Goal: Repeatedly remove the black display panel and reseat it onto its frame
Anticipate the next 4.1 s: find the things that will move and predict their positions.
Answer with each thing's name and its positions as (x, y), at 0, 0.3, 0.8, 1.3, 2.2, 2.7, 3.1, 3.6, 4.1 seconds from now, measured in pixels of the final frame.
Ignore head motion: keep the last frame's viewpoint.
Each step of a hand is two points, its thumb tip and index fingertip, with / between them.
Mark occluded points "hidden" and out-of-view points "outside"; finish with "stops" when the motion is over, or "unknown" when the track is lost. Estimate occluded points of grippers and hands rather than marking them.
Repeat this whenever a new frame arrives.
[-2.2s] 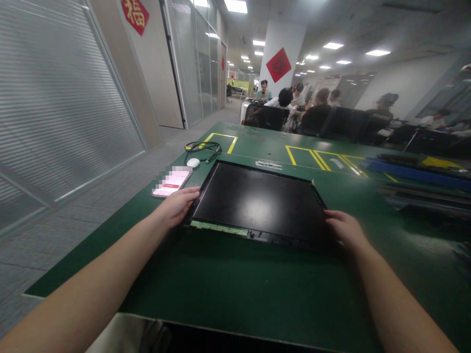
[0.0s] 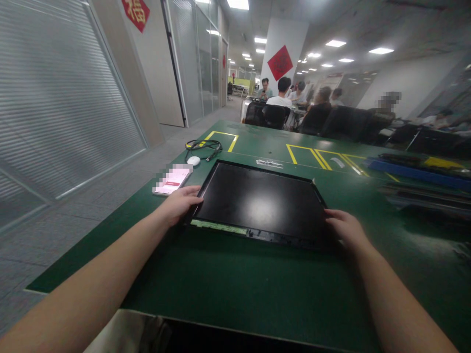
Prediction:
left hand: (206, 203)/(207, 188) (206, 203)/(206, 188) (207, 202)/(207, 188) (209, 204)/(206, 187) (206, 198)/(204, 186) (214, 203)/(208, 184) (215, 203)/(213, 184) (214, 196)/(214, 177) (215, 194)/(214, 174)

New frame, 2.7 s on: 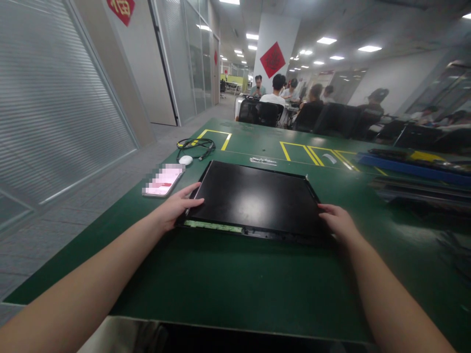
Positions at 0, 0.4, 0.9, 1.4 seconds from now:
left hand: (207, 202)/(201, 183) (207, 203)/(205, 183) (206, 195)/(206, 176) (206, 194)/(206, 173)

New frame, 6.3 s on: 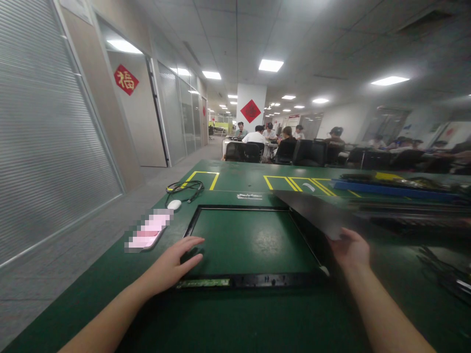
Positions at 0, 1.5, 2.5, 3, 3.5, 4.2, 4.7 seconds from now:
black display panel: (318, 215) (235, 227) (237, 228) (239, 230) (241, 232) stops
left hand: (201, 255)/(206, 241) (171, 232)/(176, 216) (181, 232)/(186, 218) (186, 235)/(189, 219) (192, 238)/(195, 225) stops
right hand: (340, 230)/(342, 227) (305, 238)/(299, 233) (308, 238)/(304, 234) (309, 237)/(305, 235) (311, 236)/(308, 238) stops

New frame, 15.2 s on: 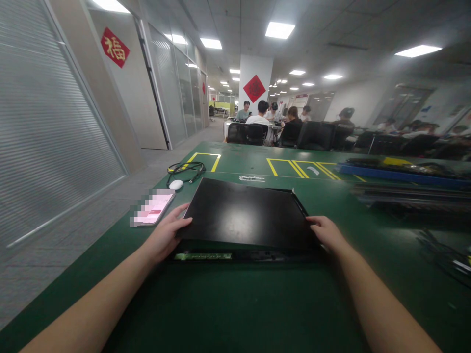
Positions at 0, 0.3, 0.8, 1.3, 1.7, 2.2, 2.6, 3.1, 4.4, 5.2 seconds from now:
left hand: (195, 220)/(194, 204) (196, 219)/(197, 203) (195, 222)/(194, 210) (195, 228)/(194, 215) (194, 229)/(194, 218) (195, 232)/(196, 212) (190, 249)/(195, 233) (185, 249)/(195, 228) (186, 224)/(187, 222) (188, 229)/(191, 225)

